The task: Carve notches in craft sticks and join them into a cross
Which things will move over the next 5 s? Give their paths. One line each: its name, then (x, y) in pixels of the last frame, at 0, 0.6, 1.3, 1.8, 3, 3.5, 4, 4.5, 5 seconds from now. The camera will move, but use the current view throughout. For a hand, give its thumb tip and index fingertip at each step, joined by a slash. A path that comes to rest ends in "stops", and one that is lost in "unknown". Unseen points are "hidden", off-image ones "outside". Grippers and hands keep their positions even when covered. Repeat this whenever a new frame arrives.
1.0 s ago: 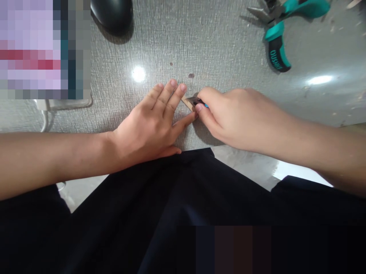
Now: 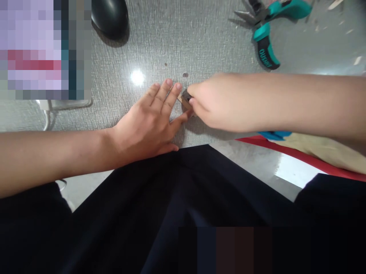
wooden craft stick: (182, 101) (184, 103) (188, 95) (192, 95) (193, 95) (193, 95) (193, 94) (192, 98) (191, 92)
blue and black utility knife: (188, 97) (191, 101) (235, 96) hidden (219, 100) (210, 96) (202, 93) (256, 103) (302, 69)
left hand: (176, 146)/(193, 110) (175, 144)/(193, 110) (181, 139)/(202, 112) (178, 133)/(186, 118) (181, 133)/(183, 124) (178, 133)/(185, 123) (174, 130)/(183, 123) (172, 86)/(167, 81) (181, 95)/(172, 94)
right hand: (192, 106)/(206, 111) (195, 106)/(206, 111) (213, 97)/(216, 97) unknown

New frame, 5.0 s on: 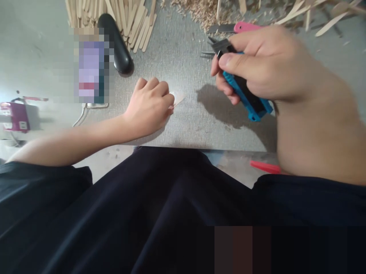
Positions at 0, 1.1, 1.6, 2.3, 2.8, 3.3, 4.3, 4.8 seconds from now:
wooden craft stick: (176, 104) (164, 110) (168, 78) (181, 76) (183, 90) stops
blue and black utility knife: (240, 86) (232, 87) (239, 80) (216, 85) (201, 100) (197, 98) (190, 94) (190, 95)
left hand: (170, 107)/(165, 106) (162, 101)/(155, 106) (161, 75)/(157, 81) (172, 86)/(171, 91) (176, 94)/(167, 101) (177, 94)/(168, 101) (177, 93)/(165, 100) (174, 94)/(165, 100)
right hand: (214, 63)/(217, 74) (208, 74)/(209, 82) (216, 63)/(216, 69) (201, 86)/(185, 80) (185, 98)/(195, 100) (182, 99)/(192, 99) stops

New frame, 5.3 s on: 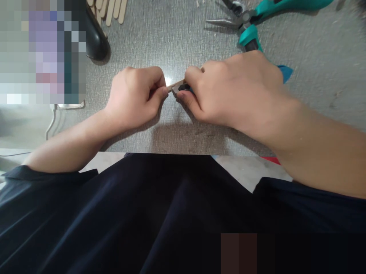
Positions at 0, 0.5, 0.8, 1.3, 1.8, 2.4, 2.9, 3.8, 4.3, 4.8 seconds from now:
wooden craft stick: (175, 85) (173, 85) (173, 83) (174, 82) (174, 73) (181, 102) (179, 109) stops
blue and black utility knife: (187, 88) (182, 87) (182, 86) (196, 89) (200, 85) (225, 62) (214, 115) (194, 110) (207, 122) (226, 139)
left hand: (162, 92)/(156, 98) (162, 91)/(157, 98) (163, 87)/(156, 98) (162, 84)/(155, 94) (159, 75)/(156, 88) (173, 118)/(172, 114) (183, 155)/(176, 119) (172, 137)/(172, 118) (169, 136)/(176, 120) (168, 134)/(173, 119)
right hand: (176, 93)/(191, 88) (171, 92)/(185, 86) (172, 90)/(185, 87) (182, 92)/(192, 90) (180, 91)/(188, 82) (200, 28)/(220, 59) (194, 115)/(203, 126) (194, 117)/(198, 119) unknown

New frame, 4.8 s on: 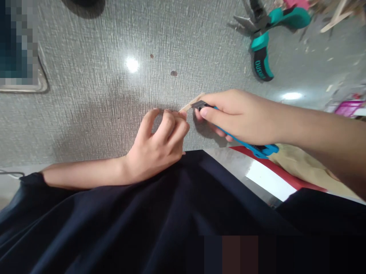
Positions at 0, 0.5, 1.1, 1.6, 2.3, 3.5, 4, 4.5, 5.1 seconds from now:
wooden craft stick: (189, 106) (190, 105) (189, 105) (188, 106) (189, 104) (187, 105) (179, 81) (216, 20) (207, 35)
blue and black utility knife: (236, 137) (203, 115) (194, 112) (194, 112) (195, 112) hidden (180, 96) (249, 111) (233, 99)
left hand: (177, 132)/(182, 116) (181, 136)/(183, 114) (172, 137)/(191, 115) (176, 139)/(187, 116) (178, 142)/(191, 119) (189, 146)/(187, 120) (172, 105)/(167, 123) (201, 51)/(186, 77) (205, 51)/(188, 80)
right hand: (196, 110)/(197, 123) (192, 115)/(189, 122) (198, 121)/(191, 116) unknown

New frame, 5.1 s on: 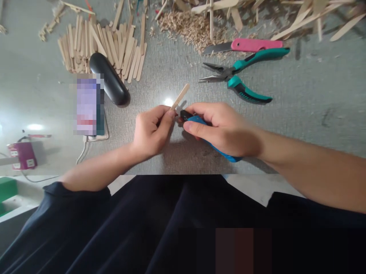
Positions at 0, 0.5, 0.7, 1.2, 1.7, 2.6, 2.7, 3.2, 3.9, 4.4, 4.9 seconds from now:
wooden craft stick: (178, 100) (180, 103) (181, 107) (179, 108) (178, 105) (177, 105) (177, 107) (176, 106) (174, 105) (184, 119) (174, 111)
blue and black utility knife: (206, 131) (205, 125) (205, 125) (204, 126) (204, 122) (208, 102) (203, 113) (207, 106) (206, 107) (215, 119) (217, 118)
left hand: (176, 109)/(177, 122) (177, 110)/(177, 123) (177, 114)/(175, 127) (175, 116)/(170, 127) (173, 110)/(171, 126) (171, 113)/(174, 125) (172, 113)/(175, 125) (171, 113)/(174, 123) (171, 111)/(166, 129) (187, 124)/(166, 143) (179, 120)/(162, 142)
right hand: (180, 126)/(187, 130) (181, 126)/(189, 132) (184, 127)/(187, 135) (186, 132)/(192, 135) (185, 129)/(179, 122) (191, 109)/(187, 102) (187, 119)/(183, 112) (190, 112)/(184, 106) (186, 114)/(187, 107) (178, 125)/(184, 125) (183, 123)/(197, 131)

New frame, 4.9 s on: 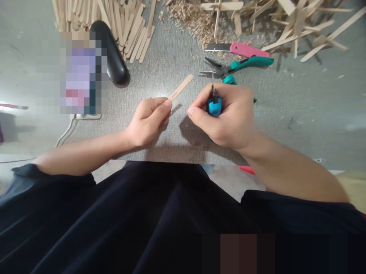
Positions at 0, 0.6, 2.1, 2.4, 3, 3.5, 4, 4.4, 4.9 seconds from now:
wooden craft stick: (178, 91) (174, 109) (182, 93) (181, 96) (184, 93) (183, 96) (187, 98) (185, 93) (184, 93)
blue and black utility knife: (214, 104) (206, 106) (197, 132) (199, 135) (198, 128) (204, 126) (205, 123) (204, 120) (198, 122)
left hand: (183, 96)/(160, 124) (169, 86)/(164, 113) (168, 103)/(165, 108) (171, 110)/(168, 111) (176, 99)/(166, 106) (175, 94)/(162, 106) (180, 96)/(165, 110) (171, 99)/(167, 107) (179, 97)/(166, 108)
right hand: (183, 107)/(195, 116) (186, 92)/(198, 96) (177, 115)/(168, 109) (177, 116)/(170, 110) (176, 112)/(173, 108) (180, 111)/(176, 114) (180, 113)/(175, 118) (177, 108)/(176, 110) (173, 112)/(174, 115)

